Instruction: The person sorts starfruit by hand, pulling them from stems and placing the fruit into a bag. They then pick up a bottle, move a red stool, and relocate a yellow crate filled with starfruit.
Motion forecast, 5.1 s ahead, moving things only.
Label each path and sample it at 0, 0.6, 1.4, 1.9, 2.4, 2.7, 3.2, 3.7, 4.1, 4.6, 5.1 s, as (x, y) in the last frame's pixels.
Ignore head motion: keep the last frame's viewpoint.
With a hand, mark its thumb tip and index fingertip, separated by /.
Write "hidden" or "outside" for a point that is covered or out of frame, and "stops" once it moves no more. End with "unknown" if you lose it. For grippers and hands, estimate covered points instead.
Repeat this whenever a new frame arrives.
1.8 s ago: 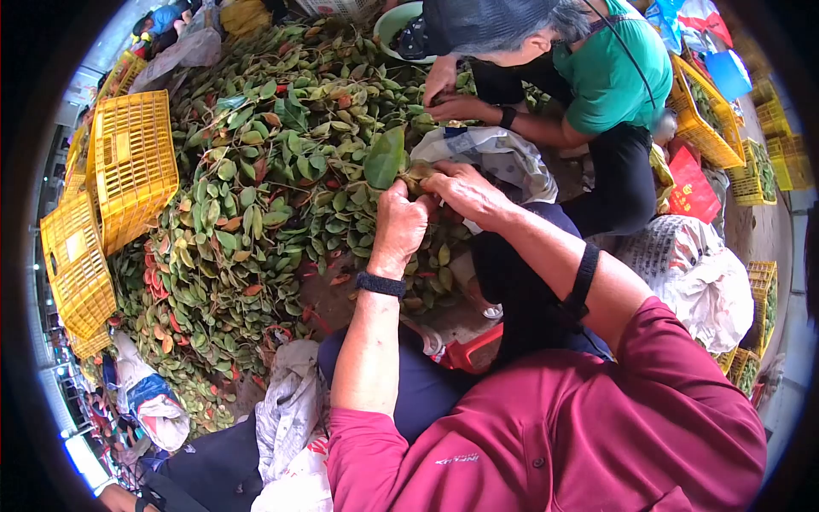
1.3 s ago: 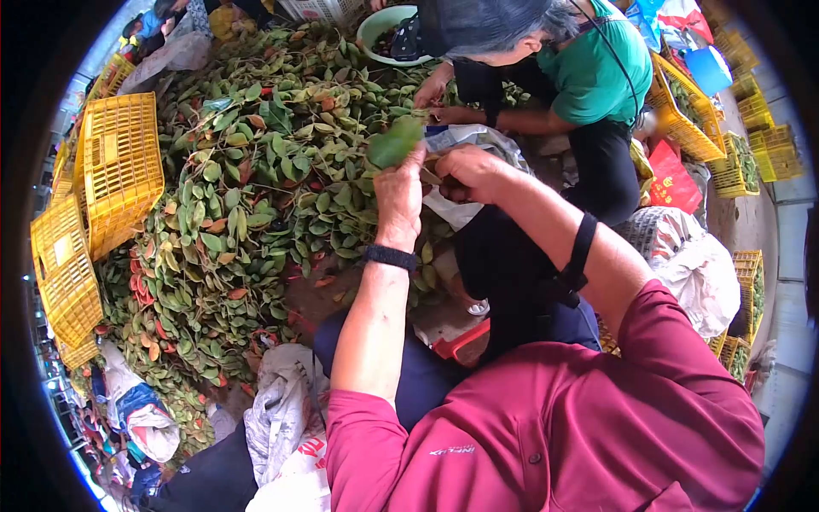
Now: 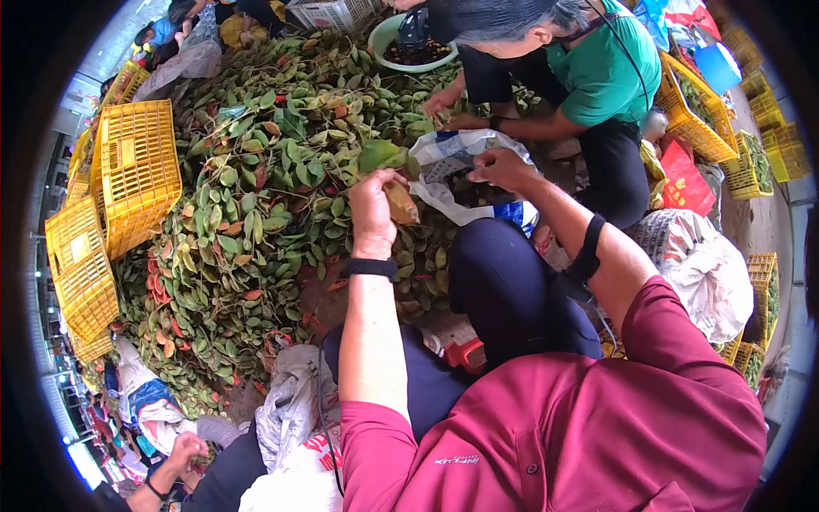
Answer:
leafy twig with green and brown pods: (390, 179) (386, 189) (398, 179) (398, 167) (426, 160) (422, 167) (388, 189) (387, 220) (400, 251) (400, 204) (394, 201)
left hand: (386, 171)/(396, 177) (346, 191)/(370, 203) (409, 177)/(403, 167) (412, 173)/(410, 167) (448, 178)/(444, 167) (429, 177)/(429, 164) (360, 188)/(384, 187) (359, 213)/(389, 219) (372, 257)/(406, 257) (385, 231)/(401, 214) (366, 208)/(373, 181)
right hand: (476, 172)/(478, 164) (431, 201)/(413, 194) (426, 170)/(420, 183) (434, 172)/(439, 175) (444, 167)/(444, 169) (456, 190)/(448, 181) (440, 179)/(420, 144) (413, 228)/(394, 214) (407, 237)/(391, 224) (417, 179)/(417, 160) (408, 172)/(411, 184)

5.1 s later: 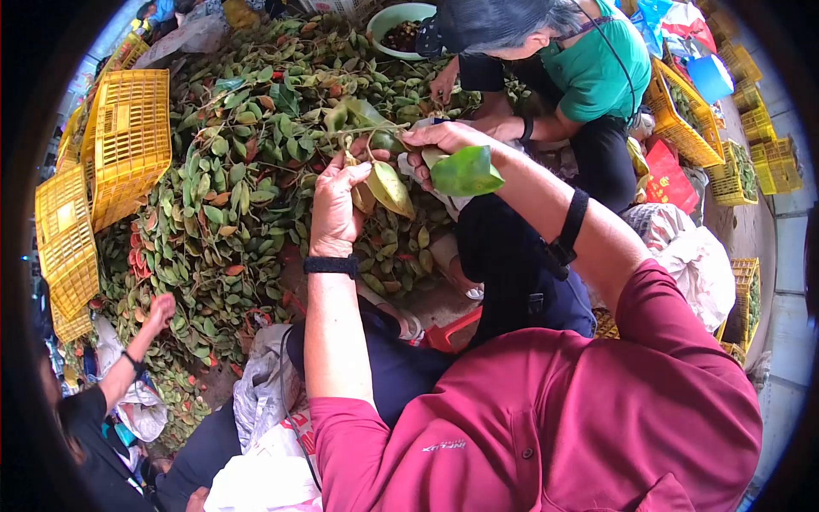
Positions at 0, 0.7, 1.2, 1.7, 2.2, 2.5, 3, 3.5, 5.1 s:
leafy twig with green and brown pods: (390, 160) (385, 178) (376, 189) (388, 165) (398, 134) (396, 138) (376, 163) (377, 180) (373, 170)
left hand: (363, 163)/(371, 140) (377, 167)/(381, 162) (378, 174)/(381, 172) (372, 203)/(378, 180) (373, 192)/(378, 174) (377, 193)/(384, 170) (361, 189)/(366, 165) (352, 183)/(350, 165) (342, 137)/(357, 132)
right hand: (406, 134)/(407, 146) (407, 146)/(399, 162) (396, 195)/(395, 175) (448, 84)/(432, 97) (442, 59)/(417, 76) (397, 70)/(399, 74) (369, 169)/(367, 158) (376, 184)/(366, 177) (764, 262)/(758, 248)

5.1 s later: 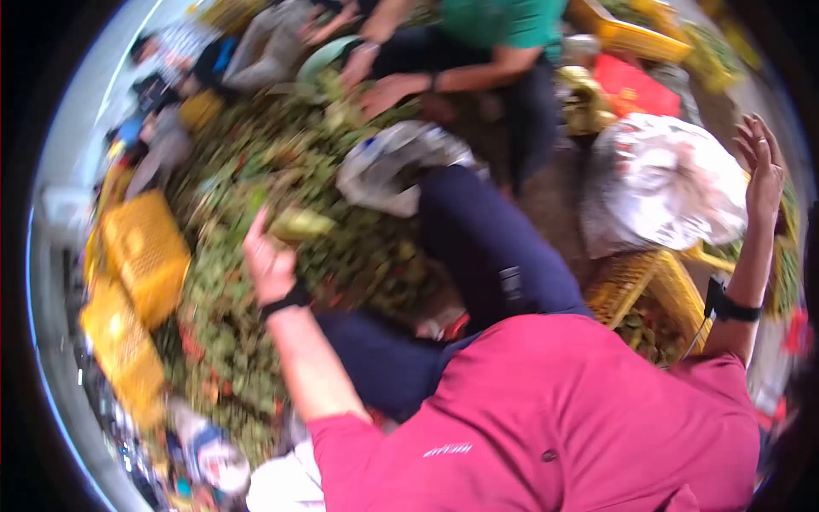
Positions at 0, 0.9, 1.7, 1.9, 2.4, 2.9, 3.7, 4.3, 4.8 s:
leafy twig with green and brown pods: (294, 224) (564, 217) hidden hidden hidden hidden hidden hidden hidden
woody stem with plump green pods: hidden hidden hidden hidden (361, 281) (362, 243) (295, 245) (293, 241) (317, 197)
left hand: (260, 213)/(273, 202) (220, 225)/(236, 214) (374, 250)/(368, 259) (365, 256)/(370, 260) (339, 274)/(344, 269) (346, 234)/(350, 239) (267, 250)/(275, 237) (280, 232)/(280, 222) (279, 237)/(298, 223)
right hand: (742, 123)/(731, 111) (619, 239)/(610, 238) (595, 269)/(598, 275) (599, 269)/(602, 276) (583, 262)/(587, 269) (571, 243)/(575, 250) (310, 229)/(289, 196) (320, 260)/(319, 247) (368, 207)/(355, 187)

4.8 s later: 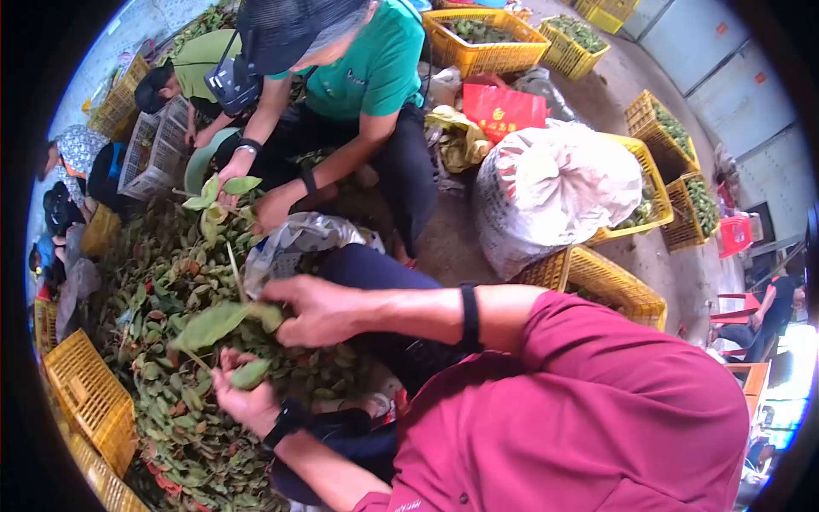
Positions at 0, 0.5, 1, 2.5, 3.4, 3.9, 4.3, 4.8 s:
woody stem with plump green pods: (233, 326) (313, 277) (667, 168) hidden hidden hidden hidden hidden
cluster of yellow-green and brown pods: hidden hidden hidden (324, 367) (219, 346) (222, 308) (255, 284) (286, 263)
left hand: (211, 370)/(223, 351) (295, 276)/(315, 218) (203, 388)/(214, 374) (319, 375)/(324, 370) (230, 369)/(228, 362) (214, 313)/(218, 305) (248, 298)/(244, 284) (280, 279)/(281, 274)
right hand: (284, 335)/(265, 316) (348, 282)/(333, 247) (629, 135)/(628, 125) (309, 371)/(318, 367) (233, 357)/(227, 345) (231, 325)/(224, 311) (255, 280)/(255, 281) (285, 275)/(301, 270)

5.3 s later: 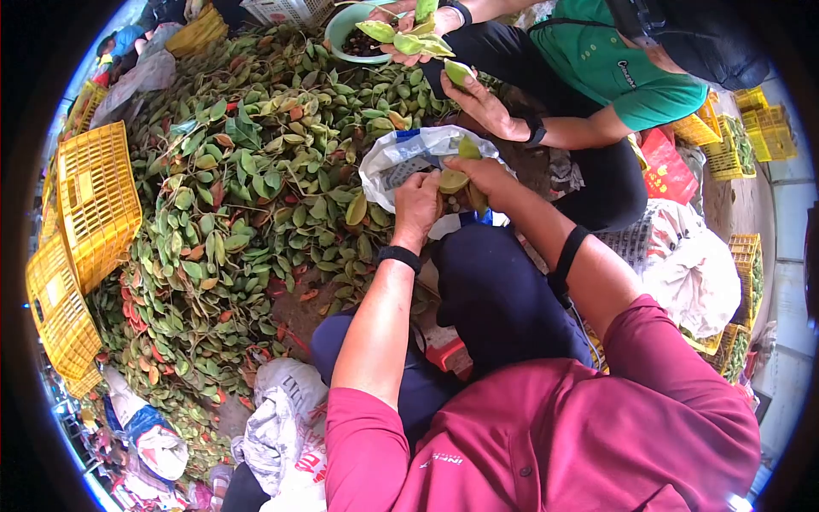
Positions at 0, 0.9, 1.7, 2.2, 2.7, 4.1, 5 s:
cluster of yellow-green and brown pods: (458, 179) (407, 200) (382, 199) (396, 183) (409, 178) (410, 185) (403, 223)
left hand: (435, 171)/(438, 180) (391, 181)/(401, 179) (396, 183)/(390, 178) (419, 176)/(406, 170) (427, 173)/(413, 171) (409, 185)/(415, 182) (410, 220)/(406, 222)
right hand: (447, 161)/(450, 173) (408, 163)/(408, 199) (402, 185)/(401, 191) (423, 175)/(422, 193) (422, 175)/(423, 184) (418, 171)/(400, 142) (412, 205)/(388, 181)

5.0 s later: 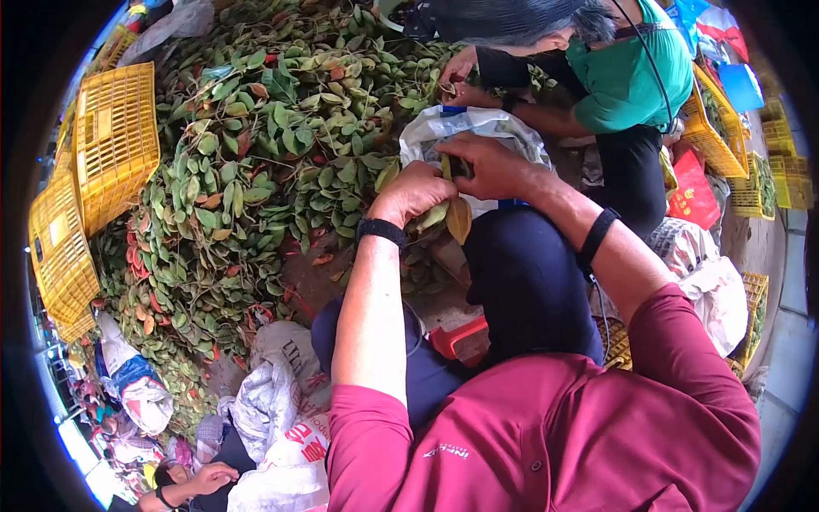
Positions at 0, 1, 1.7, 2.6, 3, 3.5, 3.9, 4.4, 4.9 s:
cluster of yellow-green and brown pods: (445, 195) (466, 168) (449, 160) (659, 206) (781, 382) (640, 421) (677, 233) hidden hidden
left hand: (453, 193)/(447, 196) (470, 171)/(465, 168) (449, 158)/(441, 157) (655, 181)/(631, 156) (634, 210)/(639, 224) (366, 140)/(389, 140) (279, 189)/(298, 177) (256, 206)/(263, 205) (323, 256)/(323, 260)
right hand: (459, 178)/(438, 149) (475, 151)/(466, 155) (481, 159)/(482, 155) (641, 251)/(645, 183) (768, 395)/(787, 361) (679, 409)/(678, 408) (666, 316)/(669, 317) (394, 275)/(387, 253) (384, 148)/(383, 140)

